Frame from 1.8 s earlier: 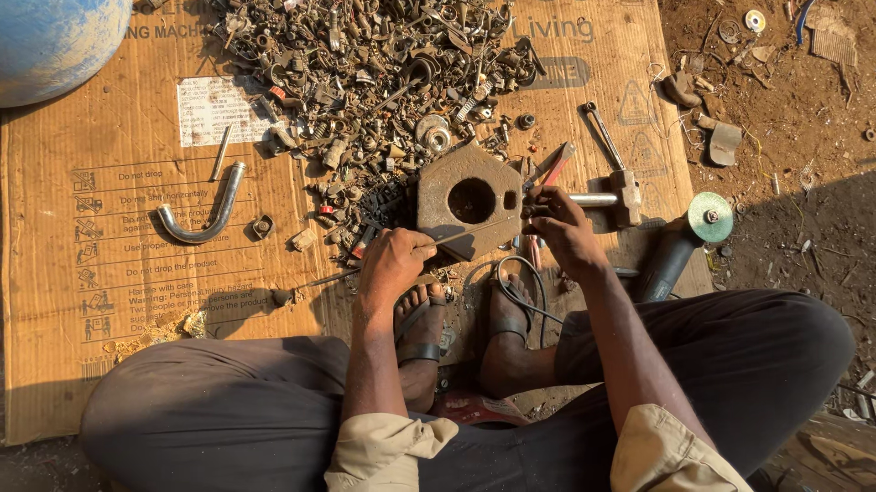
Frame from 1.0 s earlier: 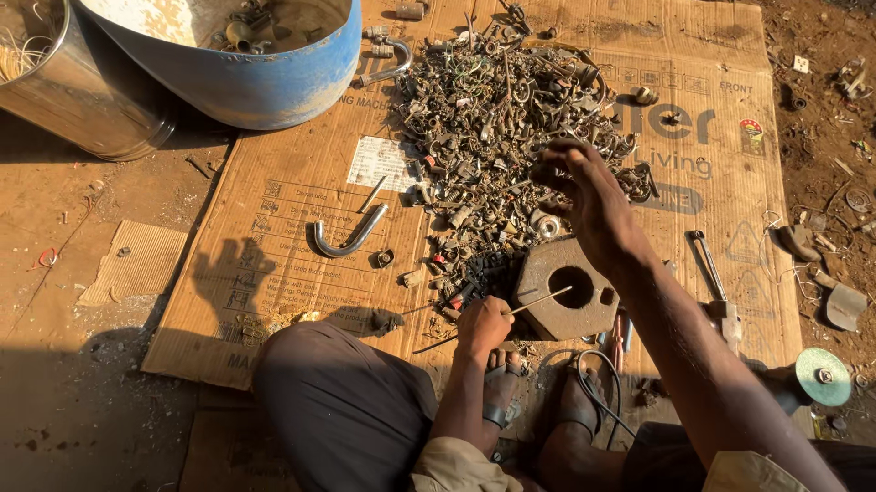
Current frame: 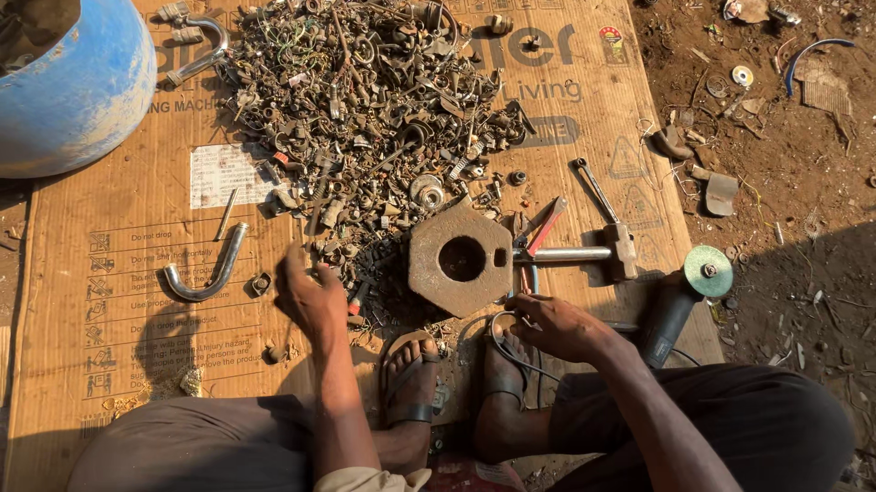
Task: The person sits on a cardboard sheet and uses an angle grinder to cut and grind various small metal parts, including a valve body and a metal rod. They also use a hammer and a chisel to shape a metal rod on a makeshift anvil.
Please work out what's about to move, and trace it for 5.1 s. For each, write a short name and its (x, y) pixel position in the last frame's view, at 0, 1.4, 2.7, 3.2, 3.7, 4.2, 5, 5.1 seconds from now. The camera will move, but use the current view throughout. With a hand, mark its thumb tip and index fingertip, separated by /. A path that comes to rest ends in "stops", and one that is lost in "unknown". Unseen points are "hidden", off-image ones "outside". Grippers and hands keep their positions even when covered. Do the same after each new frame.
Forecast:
thin straight metal rod: (304, 239) (90, 244) stops
small brass nut: hidden hidden (483, 200) (353, 252) hidden hidden hidden hidden
round grey metal disc with center hole: (426, 189) (353, 157) (348, 206) stops
left hand: (321, 265)/(300, 242) (352, 193)/(354, 177) (483, 216)/(482, 188) (361, 267)/(367, 250) (143, 398)/(127, 410) outside (298, 185)/(328, 149) (319, 185)/(333, 154)
right hand: (512, 330)/(509, 302) (498, 345)/(488, 327) (489, 321)/(478, 294) (501, 322)/(489, 299) (529, 328)/(517, 317) (532, 334)/(522, 316) (480, 205)/(472, 182) (450, 150)/(455, 120)

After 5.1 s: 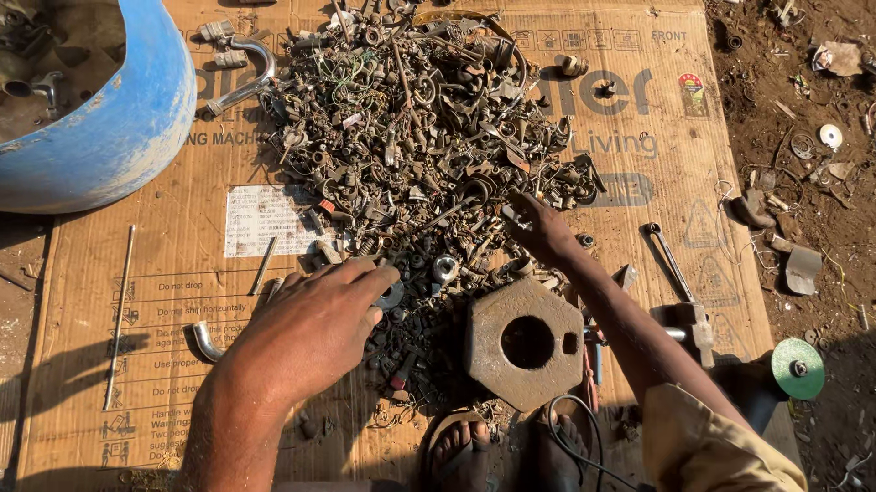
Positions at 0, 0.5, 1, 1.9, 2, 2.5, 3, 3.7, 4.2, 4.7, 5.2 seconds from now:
angle grinder with green disc: (766, 390) (766, 390) (766, 390) (766, 390) (766, 390) (766, 390) (766, 390) (766, 390) (766, 390) (771, 365) outside
curled metal tube ring: (479, 190) hidden hidden (487, 444) outside outside outside outside (487, 346) (499, 350) (500, 364)
left hand: (375, 316)/(390, 272) (369, 309)/(382, 261) (376, 294)/(387, 247) outside outside outside outside outside (495, 326)/(479, 345) (476, 316)/(459, 327) (535, 354)/(519, 346)
right hand: (504, 227)/(510, 194) (423, 308)/(399, 289) (411, 292)/(418, 248) outside/(547, 470) outside outside outside outside (827, 422)/(818, 416) (738, 375)/(752, 379) (728, 368)/(752, 341)

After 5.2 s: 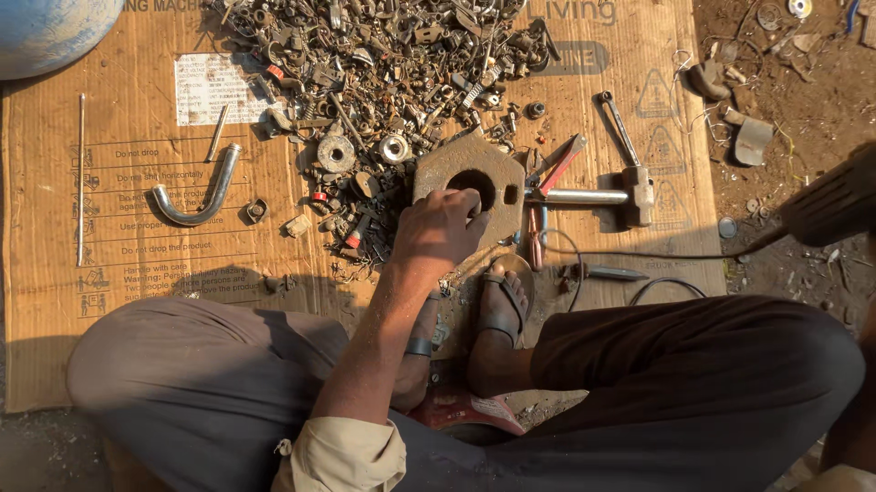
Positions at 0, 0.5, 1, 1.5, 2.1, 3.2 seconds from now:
angle grinder with green disc: (838, 202) (632, 234) (614, 246) (567, 270) (556, 282) (556, 277)
curled metal tube ring: (456, 231) (450, 237) (450, 237) (450, 236) (450, 235) (451, 210)
left hand: (486, 212)/(472, 208) (596, 351)/(593, 267) (591, 338)/(590, 269) (442, 238)/(446, 222) (440, 239)/(450, 233) (437, 208)/(427, 203)
right hand: (665, 236)/(690, 212) (601, 251)/(604, 207) (604, 232)/(588, 233) (547, 276)/(567, 227) (529, 285)/(551, 236) (542, 267)/(556, 248)

